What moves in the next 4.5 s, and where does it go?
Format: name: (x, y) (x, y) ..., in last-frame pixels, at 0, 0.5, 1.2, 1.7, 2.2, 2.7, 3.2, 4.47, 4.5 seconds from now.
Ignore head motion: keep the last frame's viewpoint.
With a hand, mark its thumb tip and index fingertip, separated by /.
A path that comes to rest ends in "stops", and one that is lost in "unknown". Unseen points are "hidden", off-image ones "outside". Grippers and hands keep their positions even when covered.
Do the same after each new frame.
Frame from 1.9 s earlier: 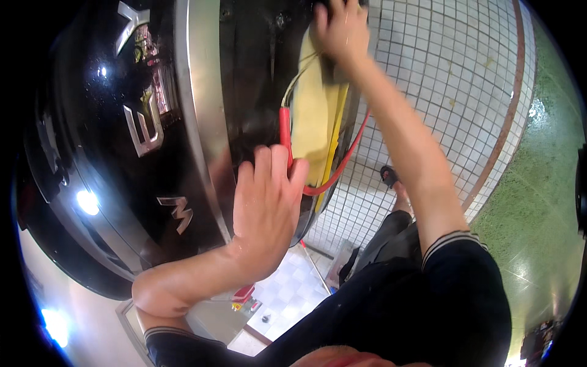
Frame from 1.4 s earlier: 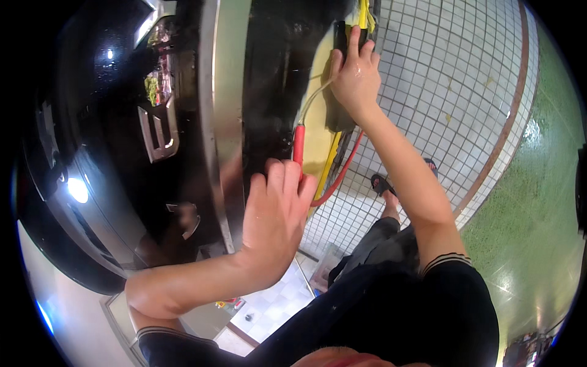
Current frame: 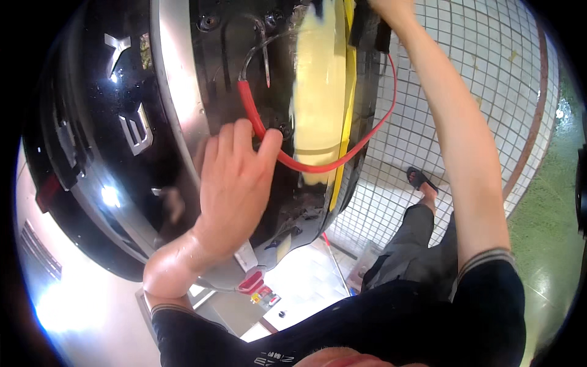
red water hose: (310, 169) (329, 146) (357, 125) (411, 95) (410, 119) (383, 134) (364, 152) (300, 234) (300, 235)
sanding block wrapped in black sandpaper: (369, 26) (379, 155) (392, 166) (421, 138) (418, 161) (403, 173) (389, 187) (336, 153) (336, 149)
left hand: (256, 156)/(271, 135) (284, 126)/(289, 104) (349, 46)/outside outside (360, 8)/outside (337, 160)/(339, 138) (331, 214)/(333, 194) (268, 237)/(269, 236) (269, 238)/(270, 236)
right hand: outside (377, 161)/(386, 119) (381, 174)/(399, 129) (418, 143)/(427, 116) (417, 159)/(427, 131) (400, 174)/(407, 142) (379, 200)/(393, 163) (321, 165)/(342, 144) (321, 161)/(342, 141)

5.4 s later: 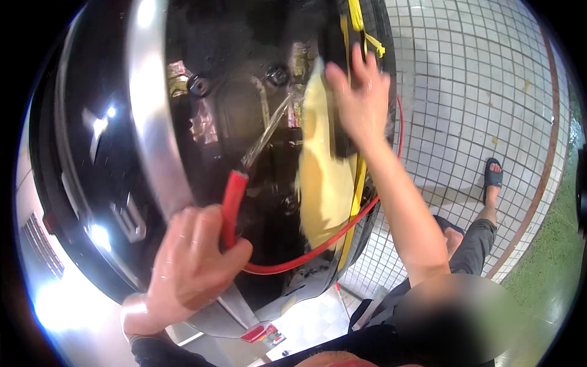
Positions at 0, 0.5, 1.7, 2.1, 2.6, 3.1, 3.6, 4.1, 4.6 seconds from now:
red water hose: (286, 266) (310, 228) (310, 253) (297, 298) (299, 272) (313, 255) (330, 243) (330, 231) (328, 229)
sanding block wrapped in black sandpaper: (341, 83) (348, 77) (351, 91) (331, 204) (339, 143) (330, 88) (334, 86) (333, 92) (337, 64)
left hand: (228, 262)/(233, 255) (235, 248)/(246, 233) (233, 258)/(244, 254) (245, 290)/(249, 290) (237, 269)/(240, 271) (243, 279)/(254, 271) (253, 272)/(272, 258) (250, 267)/(273, 251) (247, 264)/(271, 251)
right hand: (327, 89)/(355, 60) (341, 89)/(362, 56) (346, 37)/(370, 20) (322, 213)/(343, 184) (327, 134)/(352, 102) (321, 72)/(332, 41) (325, 87)/(340, 49) (326, 101)/(344, 63) (329, 78)/(347, 47)

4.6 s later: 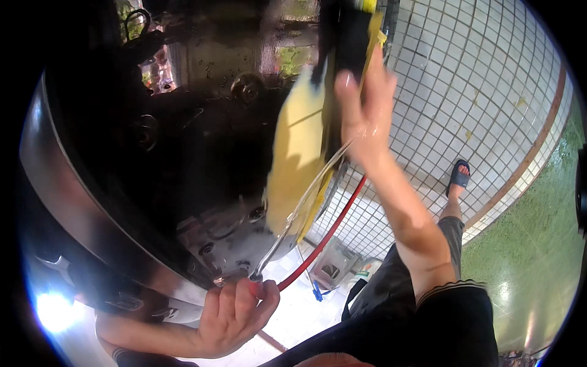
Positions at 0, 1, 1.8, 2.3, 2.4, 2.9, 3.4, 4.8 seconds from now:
red water hose: (312, 257) (311, 251) (286, 275) (277, 288) (276, 279) (273, 277) (305, 262) (308, 334)
sanding block wrapped in black sandpaper: (349, 73) (342, 74) (316, 166) (302, 218) (305, 204) (340, 117) (405, 216) (311, 338)
left hand: (241, 287)/(265, 282) (242, 284)/(261, 278) (235, 288)/(242, 287) (239, 298)/(237, 297) (234, 293)/(235, 291) (228, 267)/(232, 265) (283, 231)/(284, 221) (328, 351)/(329, 339)
right hand: (335, 92)/(366, 51) (329, 78)/(368, 40) (328, 145)/(365, 117) (291, 231)/(312, 212) (294, 214)/(320, 195) (400, 70)/(399, 49) (438, 207)/(409, 187) (318, 349)/(309, 326)

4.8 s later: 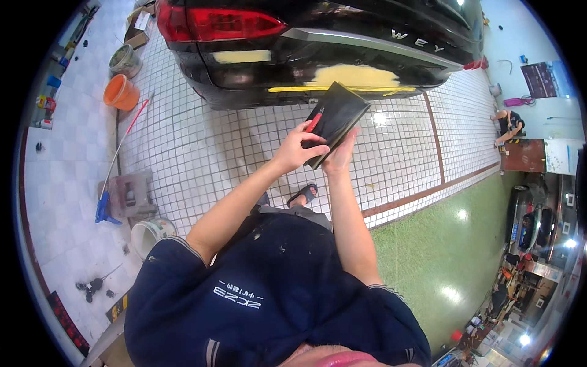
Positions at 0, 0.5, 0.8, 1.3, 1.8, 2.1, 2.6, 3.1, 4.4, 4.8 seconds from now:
red water hose: (314, 123) (305, 136) (314, 139) (325, 125) (365, 156) (345, 130) (353, 85) (365, 83) (371, 85) (368, 86)
sanding block wrapped in black sandpaper: (336, 121) (328, 140) (327, 152) (338, 145) (348, 143) (353, 136) (338, 108) (359, 91) (394, 87) (391, 87)
left hand: (326, 149)/(324, 142) (324, 170)/(318, 133) (327, 178)/(327, 137) (341, 143)/(333, 118) (356, 141)/(342, 120) (342, 116)/(351, 101) (354, 64)/(363, 67) (375, 65)/(376, 67) (374, 62)/(379, 73) (369, 62)/(378, 74)
right hand: (354, 125)/(337, 113) (333, 150)/(324, 137) (328, 155)/(332, 140) (340, 152)/(341, 129) (352, 150)/(355, 123) (357, 135)/(358, 122) (344, 106)/(351, 105) (356, 86)/(366, 92) (399, 83)/(403, 90) (395, 85)/(399, 91)

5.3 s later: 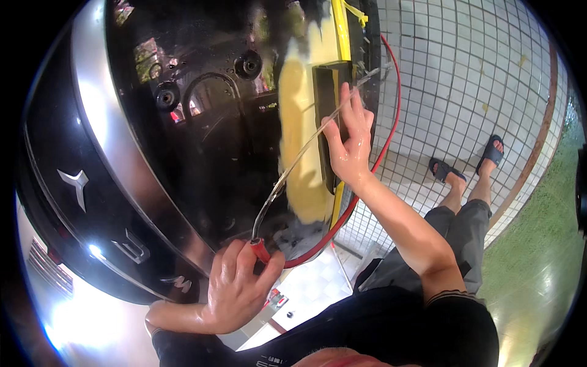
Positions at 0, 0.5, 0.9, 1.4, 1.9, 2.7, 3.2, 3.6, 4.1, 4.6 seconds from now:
sanding block wrapped in black sandpaper: (332, 119) (333, 117) (332, 82) (330, 79) (333, 90) (321, 62) (329, 85) (329, 76) (336, 96) (328, 131)
left hand: (257, 267)/(277, 256) (256, 265)/(274, 254) (258, 262)/(275, 252) (257, 264)/(274, 252) (255, 257)/(270, 245) (246, 257)/(258, 246) (258, 255)/(259, 245) (278, 271)/(264, 258) (282, 271)/(270, 259) (261, 260)/(265, 264)
right hand: (324, 109)/(344, 73) (325, 103)/(347, 67) (323, 64)/(343, 30) (321, 67)/(335, 34) (340, 67)/(364, 37) (333, 22)/outside (320, 85)/(345, 47) (325, 73)/(347, 36) (328, 88)/(348, 52) (323, 124)/(346, 90)

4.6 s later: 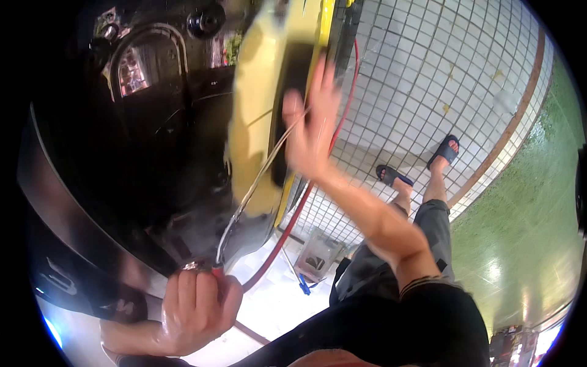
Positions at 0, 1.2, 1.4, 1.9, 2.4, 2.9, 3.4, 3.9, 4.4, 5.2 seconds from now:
red water hose: (273, 253) (262, 275) (262, 272) (261, 274) (263, 272) (280, 268) (280, 254) (279, 248) (237, 231) hidden
sanding block wrapped in black sandpaper: (293, 110) (282, 154) (283, 158) (279, 191) (283, 184) (302, 18) (307, 28) (334, 4) (372, 173) hidden
left hand: (210, 271)/(215, 277) (220, 287)/(226, 290) (218, 288)/(221, 293) (224, 292)/(230, 287) (224, 280)/(225, 280) (221, 276)/(231, 271) (224, 278)/(233, 268) (222, 276)/(229, 263) (237, 268)/(234, 255) (181, 181)/(181, 140)
right hand: (290, 102)/(324, 64) (297, 114)/(339, 82) (312, 117)/(346, 84) (267, 191)/(293, 169) (272, 188)/(294, 163) outside (303, 13)/outside outside (410, 138)/(353, 131) unknown

